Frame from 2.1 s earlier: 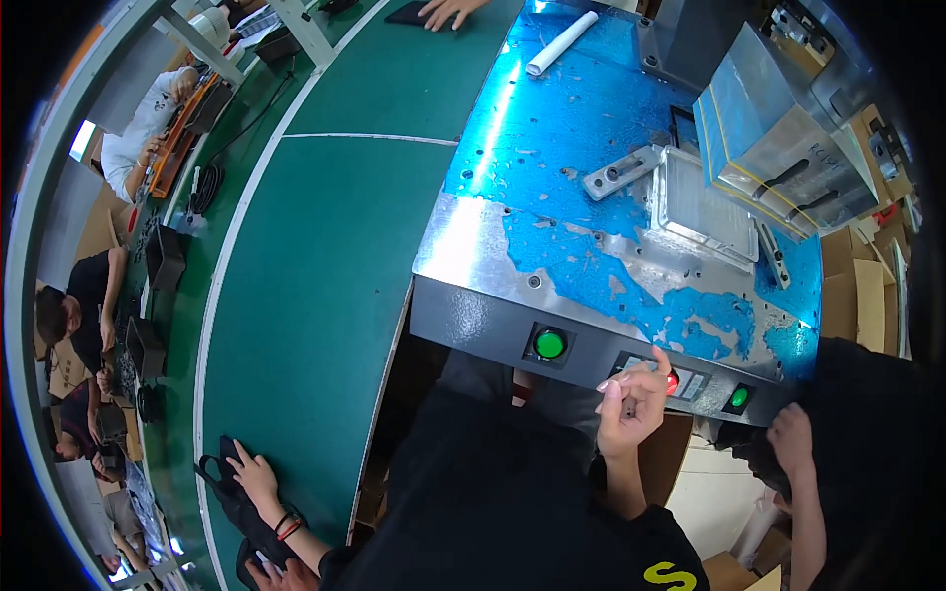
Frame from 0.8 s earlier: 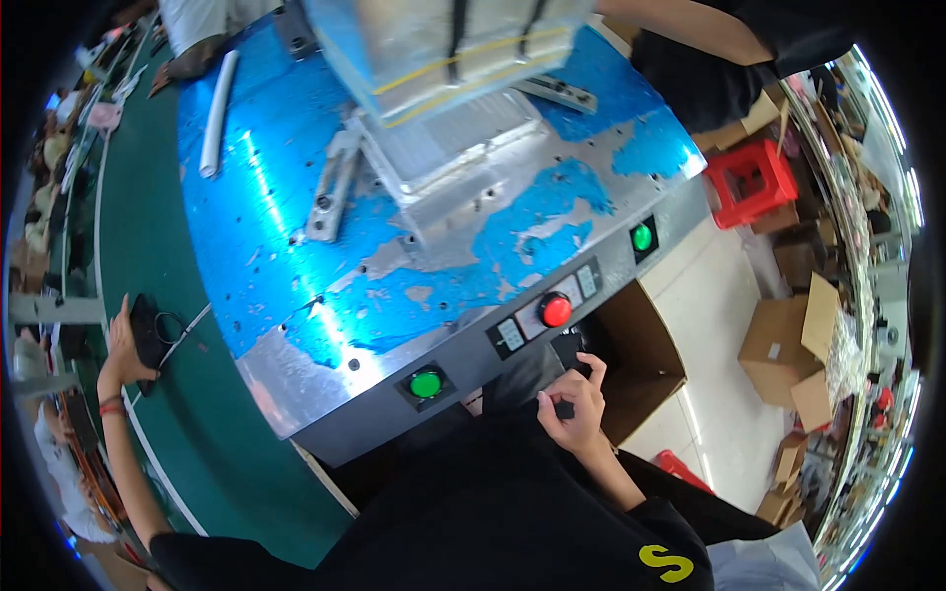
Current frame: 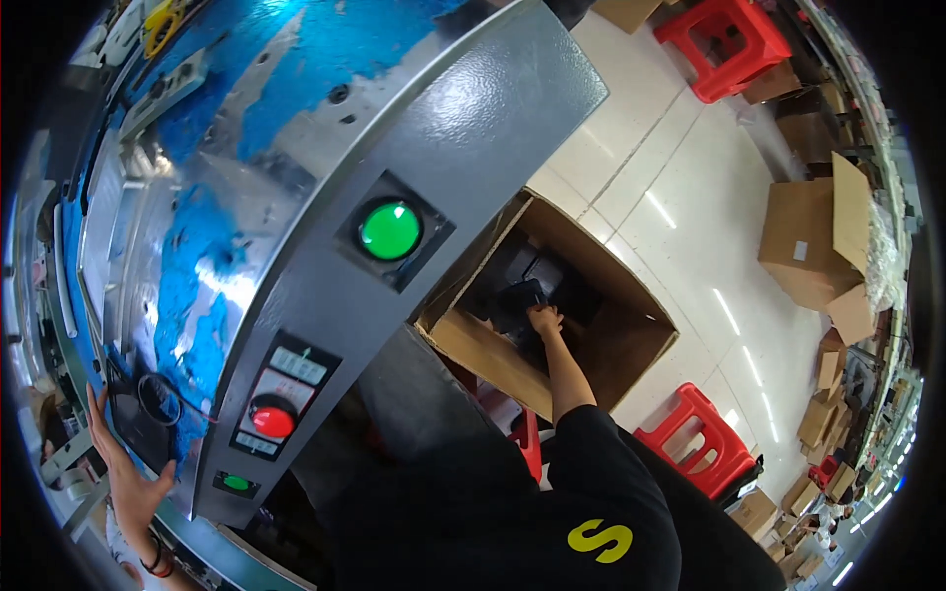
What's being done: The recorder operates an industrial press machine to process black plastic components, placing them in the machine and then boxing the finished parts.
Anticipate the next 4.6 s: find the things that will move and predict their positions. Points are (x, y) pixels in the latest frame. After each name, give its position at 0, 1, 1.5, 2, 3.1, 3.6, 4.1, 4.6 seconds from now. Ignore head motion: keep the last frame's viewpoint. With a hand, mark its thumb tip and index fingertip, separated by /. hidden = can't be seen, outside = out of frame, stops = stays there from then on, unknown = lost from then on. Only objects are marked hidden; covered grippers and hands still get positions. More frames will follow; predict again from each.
black plastic housing with cable: (139, 421) (138, 432) (118, 489) hidden hidden hidden (133, 424) (130, 221)
flat black plastic cover: (522, 300) (522, 312) (230, 584) (122, 459) (150, 436) (157, 422) (131, 416) (124, 220)
left hand: (162, 464)/(91, 390) (191, 487)/(92, 419) outside/(231, 513) (185, 483)/(96, 431) (211, 480)/(127, 408) (217, 459)/(133, 398) (205, 455)/(100, 394) (141, 266)/(113, 201)
right hand: (522, 310)/(528, 309) (539, 326)/(520, 310) (231, 524)/(205, 553) (178, 442)/(114, 401) (220, 408)/(134, 352) (225, 405)/(135, 350) (228, 454)/(198, 405) (187, 79)/(202, 44)

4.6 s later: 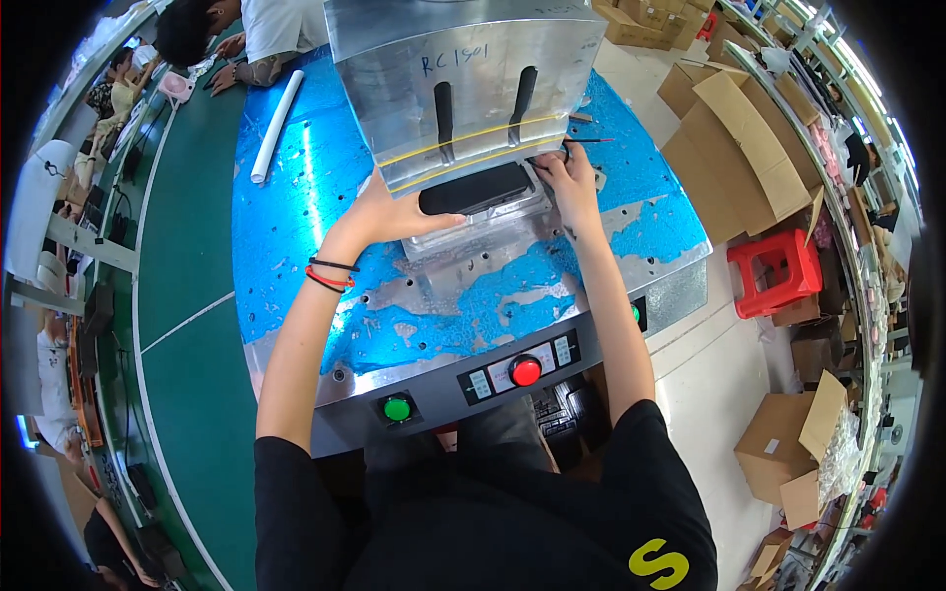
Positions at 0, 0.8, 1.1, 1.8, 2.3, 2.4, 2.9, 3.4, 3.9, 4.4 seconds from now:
black plastic housing with cable: (473, 192) (451, 192) stops
flat black plastic cover: (473, 188) (450, 188) stops
left hand: (461, 223)/(445, 158) (434, 442)/(399, 392) (427, 453)/(402, 419) (350, 372)/(347, 371) (306, 341)/(304, 344) (309, 339)/(307, 342) (367, 508)/(359, 529) (386, 525)/(398, 522) (363, 549)/(367, 544) (372, 588)/(363, 569)
right hand: (546, 153)/(553, 134) (624, 308)/(639, 281) (618, 339)/(625, 311) (545, 284)/(534, 308) (530, 273)/(534, 299) (531, 275)/(532, 302) (512, 457)/(527, 465) (490, 504)/(472, 490) (504, 480)/(502, 481) (496, 483)/(502, 485)

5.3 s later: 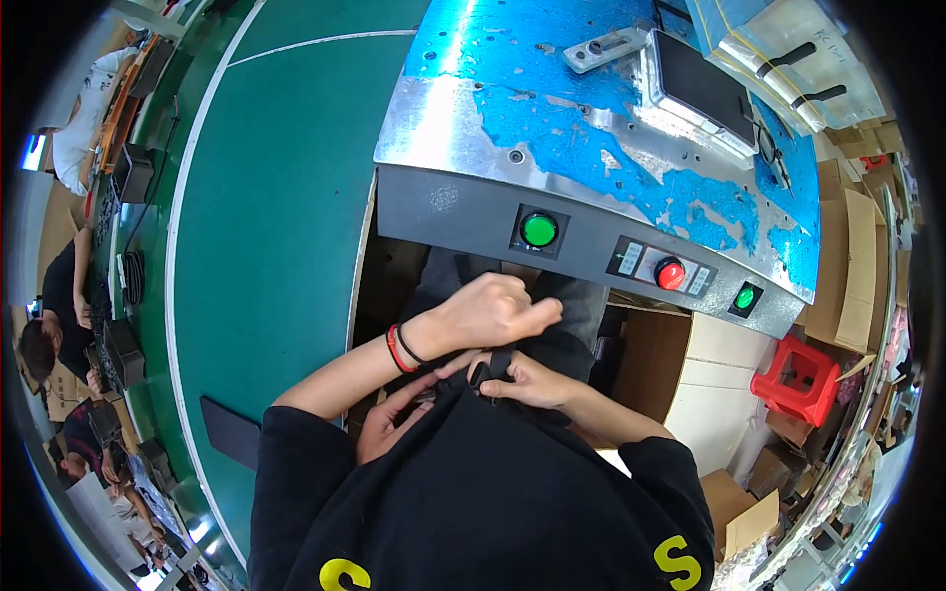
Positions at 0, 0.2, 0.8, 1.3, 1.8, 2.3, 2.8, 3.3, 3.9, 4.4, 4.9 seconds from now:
left hand: (543, 323)/(544, 312) (525, 305)/(516, 288) (440, 426)/(462, 399) (446, 397)/(463, 385) (456, 368)/(459, 370) (454, 382)/(459, 348) (457, 382)/(458, 347) (455, 383)/(455, 347) (455, 380)/(458, 342) (456, 383)/(455, 342) (422, 356)/(456, 342)
right hand: (474, 388)/(469, 387) (487, 370)/(482, 384) (501, 347)/(503, 375) (501, 337)/(500, 363) (529, 365)/(531, 360) (534, 363)/(525, 375) (484, 365)/(486, 389) (478, 375)/(484, 397) (473, 372)/(479, 395) (468, 375)/(473, 398) (460, 382)/(473, 402)

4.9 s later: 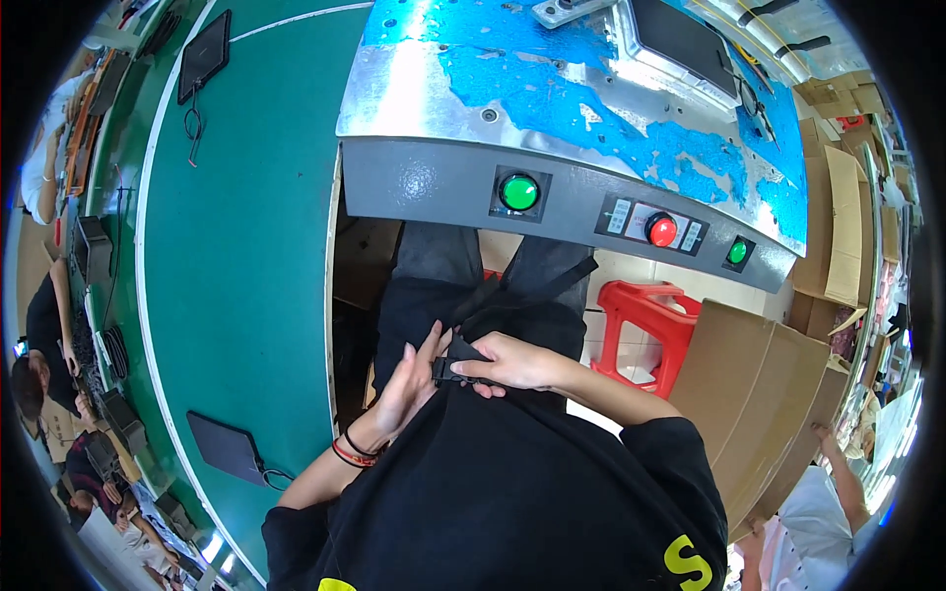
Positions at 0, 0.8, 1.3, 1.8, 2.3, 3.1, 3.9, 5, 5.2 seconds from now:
black plastic housing with cable: (683, 47) (683, 47) (683, 47) (686, 66) (712, 77) (217, 354) hidden hidden hidden
flat black plastic cover: (684, 44) (684, 44) (684, 44) (687, 63) (713, 75) (217, 350) hidden hidden hidden
flat black plastic cover: hidden hidden hidden hidden hidden hidden hidden (776, 404) (825, 474)
left hand: (409, 341)/(443, 323) (448, 304)/(463, 280) (586, 126)/(603, 83) (679, 83)/(686, 25) (687, 91)/(719, 35) (241, 382)/(190, 354) (212, 191)/(221, 180) (672, 422)/(737, 411) (561, 277)/(589, 251)
right hand: (452, 365)/(468, 385) (581, 300)/(596, 308) (754, 146)/(756, 148) (731, 63)/(736, 53) (786, 155)/(775, 136) (751, 168)/(735, 151) (704, 406)/(697, 408) (797, 424)/(804, 415) (822, 517)/(838, 513)

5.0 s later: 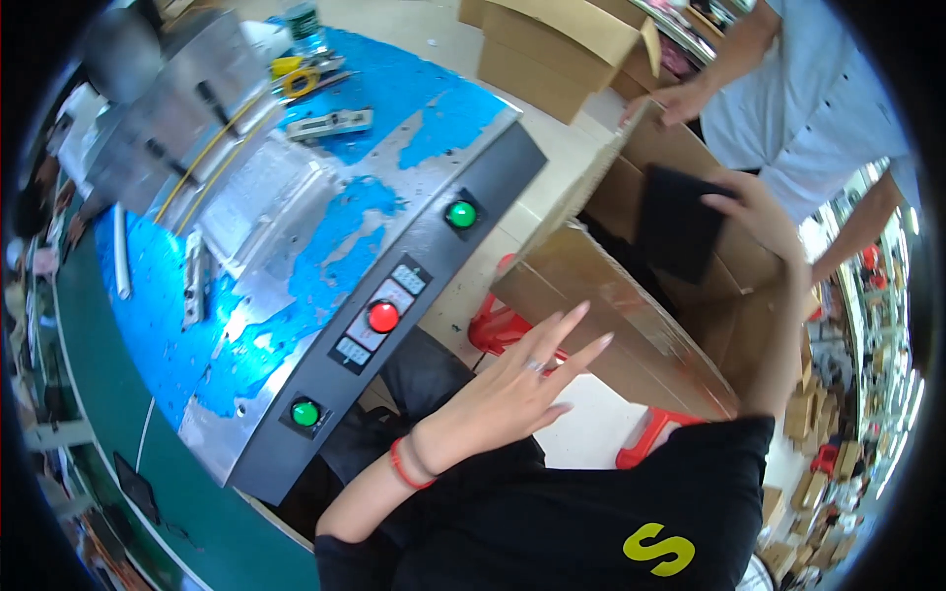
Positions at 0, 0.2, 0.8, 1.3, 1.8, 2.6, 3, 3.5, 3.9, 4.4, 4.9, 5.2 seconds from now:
black plastic housing with cable: (136, 486) (136, 486) (133, 453) (163, 451) (182, 459) (182, 408) (211, 363) (182, 395) (182, 395) hidden hidden hidden
flat black plastic cover: (680, 222) (786, 212) (213, 395) (245, 347) (243, 379) (291, 279) (320, 243) (293, 360) (183, 418) (205, 374) stops
left hand: (568, 403)/(603, 337) (332, 465)/(337, 426) (144, 440)/(126, 485) (176, 489)/(128, 494) (221, 504)/(149, 457) (219, 462)/(133, 396) (241, 410)/(169, 347) (316, 425)/(240, 321) (219, 481)/(141, 417) (227, 423)/(163, 356) (232, 429)/(162, 369) (231, 433)/(164, 366)
right hand: (717, 207)/(714, 188) (833, 245)/(845, 212) (256, 368)/(233, 384) (264, 315)/(240, 301) (261, 409)/(254, 353) (357, 316)/(280, 226) (381, 281)/(319, 191) (360, 382)/(264, 334) (413, 401)/(357, 418) (247, 363)/(174, 334) (253, 363)/(188, 333) (256, 368)/(187, 326)

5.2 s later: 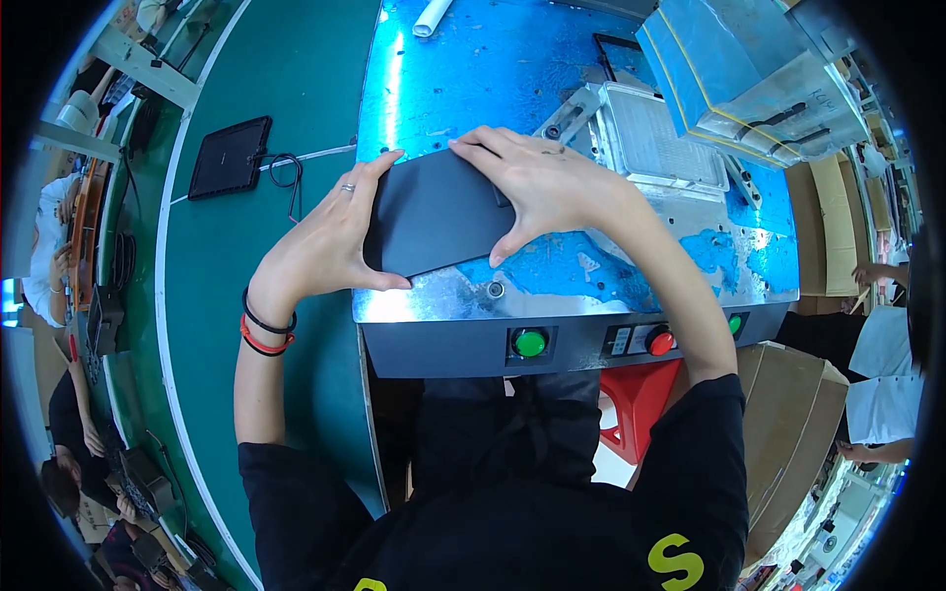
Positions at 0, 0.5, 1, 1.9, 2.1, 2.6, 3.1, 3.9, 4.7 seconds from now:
flat black plastic cover: (436, 213) (444, 213) (446, 215) (453, 209) (452, 207) (442, 207) (430, 210) (419, 222) (690, 167)
left hand: (403, 286)/(396, 150) (396, 292)/(394, 156) (389, 296)/(398, 160) (402, 286)/(395, 162) (394, 285)/(400, 155) (383, 290)/(387, 156) (389, 301)/(376, 153) (385, 295)/(395, 157) (658, 199)/(667, 120)
right hand: (505, 260)/(461, 143) (514, 260)/(480, 141) (514, 251)/(481, 143) (525, 240)/(472, 134) (522, 240)/(469, 132) (508, 236)/(481, 115) (497, 246)/(457, 142) (474, 269)/(442, 156) (757, 174)/(749, 156)

